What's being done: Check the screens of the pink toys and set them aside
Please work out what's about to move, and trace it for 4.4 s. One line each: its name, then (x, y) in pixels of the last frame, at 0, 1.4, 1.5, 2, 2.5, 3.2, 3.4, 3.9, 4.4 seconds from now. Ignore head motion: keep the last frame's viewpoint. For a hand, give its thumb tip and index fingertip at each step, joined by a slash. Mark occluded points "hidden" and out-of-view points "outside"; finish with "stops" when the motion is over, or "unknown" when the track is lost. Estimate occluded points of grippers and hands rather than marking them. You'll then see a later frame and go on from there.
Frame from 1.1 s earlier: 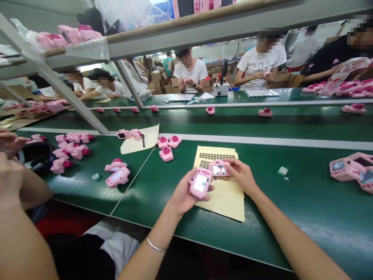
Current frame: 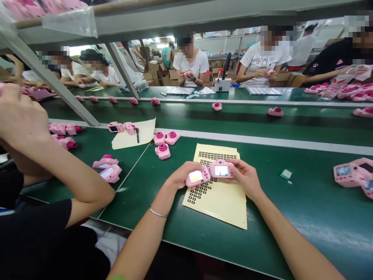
pink toy camera: (198, 177) (194, 175) (194, 176) (194, 177) (197, 180) (207, 189) (206, 190) (206, 192) (209, 188)
left hand: (206, 169)/(205, 174) (203, 169)/(201, 172) (204, 169)/(202, 172) (204, 169)/(202, 173) (208, 173)/(205, 176) (215, 175)/(217, 183) (216, 174)/(214, 183) (217, 177)/(212, 186) (219, 181)/(220, 175)
right hand: (229, 166)/(226, 162) (218, 184)/(216, 185) (214, 190)/(213, 190) (214, 188)/(214, 190) (231, 175)/(232, 179) (216, 180)/(218, 183) (215, 180)/(217, 183) (214, 182)/(216, 183) (216, 180)/(217, 179)

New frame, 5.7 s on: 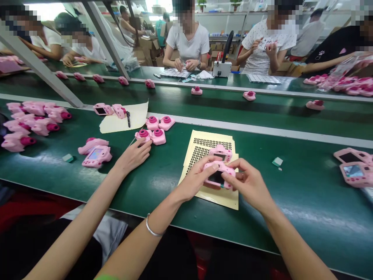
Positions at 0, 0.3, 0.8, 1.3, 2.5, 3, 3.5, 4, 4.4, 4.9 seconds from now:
pink toy camera: (220, 154) (220, 157) (195, 143) (206, 161) (216, 168) (215, 170) (254, 159) (294, 162) stops
pink toy camera: (219, 176) (306, 155) (309, 158) stops
pink toy camera: (143, 136) (143, 136) (143, 136) (143, 136) (143, 136) (143, 136) (143, 136) (153, 150) (157, 168) (169, 167)
pink toy camera: (159, 136) (159, 136) (159, 136) (159, 136) (159, 136) (159, 136) (159, 136) (167, 148) (175, 158) (207, 166)
left hand: (217, 163)/(221, 159) (224, 160)/(224, 144) (205, 148)/(199, 135) (212, 172)/(210, 152) (225, 179)/(225, 156) (217, 162)/(222, 157) (189, 155)/(191, 141) (170, 158)/(165, 140) (166, 179)/(162, 159) (164, 148)/(178, 159)
right hand: (225, 173)/(229, 168) (300, 155)/(315, 155) (211, 168)/(211, 169) (219, 158)/(219, 161) (219, 159)/(224, 160) (219, 168)/(219, 164) (263, 159)/(263, 159) (230, 159)/(231, 145) (175, 169)/(168, 157) (215, 156)/(208, 157)

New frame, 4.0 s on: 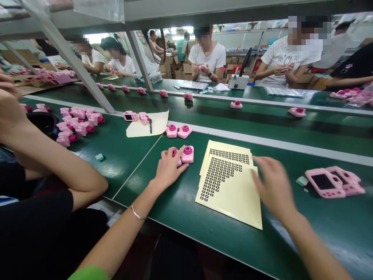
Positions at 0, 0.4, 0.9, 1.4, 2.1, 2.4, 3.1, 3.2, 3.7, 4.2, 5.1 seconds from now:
pink toy camera: (174, 155) (178, 173) (191, 174) (202, 178) (204, 184) (204, 184) (204, 185) (204, 186) (198, 168) (222, 164) (220, 167)
pink toy camera: (187, 154) (194, 164) (227, 176) (236, 178) (234, 180) (234, 180) (234, 180) (233, 180) (230, 197) stops
left hand: (188, 165)/(184, 146) (184, 185)/(180, 165) (186, 155)/(197, 166) (206, 165)/(204, 172) (211, 173)/(204, 178) (211, 174)/(204, 179) (212, 176)/(205, 180) (212, 176)/(206, 180) (208, 179)/(195, 164) (225, 174)/(221, 154) (228, 178)/(224, 157)
right hand: (250, 172)/(252, 157) (192, 175)/(186, 163) (235, 167)/(227, 167) (241, 174)/(240, 172) (242, 176)/(239, 174) (242, 176)/(239, 174) (241, 176)/(238, 173) (241, 176)/(238, 173) (241, 205)/(236, 196) (236, 174)/(236, 176) (225, 159)/(226, 162)

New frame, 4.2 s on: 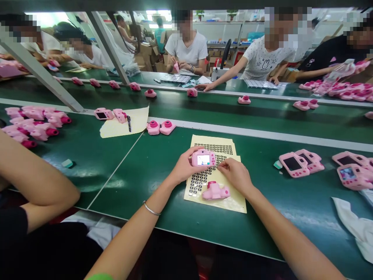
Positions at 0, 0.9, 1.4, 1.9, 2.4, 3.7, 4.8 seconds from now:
pink toy camera: (203, 159) (203, 162) (203, 163) (220, 165) (276, 157) stops
pink toy camera: (216, 191) (216, 191) (216, 191) (216, 191) (216, 191) (210, 174) (209, 170)
left hand: (209, 168)/(204, 148) (211, 171)/(207, 151) (205, 159)/(206, 152) (208, 165)/(209, 152) (221, 202)/(224, 182) (214, 185)/(213, 165) (215, 180)/(212, 161)
right hand: (219, 166)/(220, 169) (208, 154)/(209, 156) (207, 157)/(206, 157) (229, 161)/(227, 158) (241, 160)/(239, 158) (216, 164)/(216, 168) (219, 170)/(214, 160)

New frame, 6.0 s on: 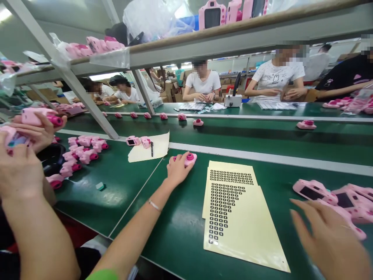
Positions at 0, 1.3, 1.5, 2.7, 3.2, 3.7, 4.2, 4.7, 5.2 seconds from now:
pink toy camera: (174, 160) (211, 203) (212, 204) (212, 204) (214, 206) (214, 206) (215, 207) (209, 198) (232, 187)
pink toy camera: (189, 159) (250, 206) (250, 204) (249, 203) (248, 201) (248, 201) (248, 201) (252, 225) (254, 228)
left hand: (193, 163)/(190, 153) (211, 188)/(211, 190) (212, 188)/(213, 190) (213, 188)/(217, 195) (214, 190)/(219, 198) (215, 191)/(219, 198) (217, 191)/(220, 198) (209, 183)/(209, 188) (229, 172)/(232, 174)

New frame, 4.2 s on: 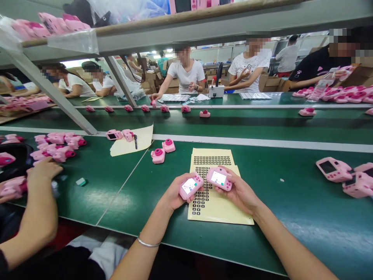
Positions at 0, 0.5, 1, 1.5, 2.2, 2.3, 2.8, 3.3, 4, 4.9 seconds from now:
pink toy camera: (191, 185) (185, 179) (206, 167) (206, 169) (206, 170) (209, 166) (214, 158) (259, 159) (315, 163) (315, 163)
pink toy camera: (220, 178) (223, 196) (224, 198) (224, 198) (224, 198) (224, 198) (224, 198) (224, 198) (206, 174) (212, 180)
left hand: (195, 174)/(199, 180) (188, 168)/(189, 173) (205, 157)/(210, 159) (200, 155)/(212, 162) (206, 159)/(213, 161) (210, 162)/(210, 157) (210, 157)/(205, 155) (218, 194)/(219, 171) (214, 181)/(207, 165) (220, 189)/(214, 170)
right hand: (225, 174)/(218, 167) (230, 200)/(225, 185) (225, 170)/(225, 172) (214, 163)/(214, 166) (209, 164)/(214, 161) (211, 163)/(215, 161) (214, 164)/(215, 158) (264, 164)/(267, 162) (222, 166)/(221, 169) (220, 166)/(219, 168)

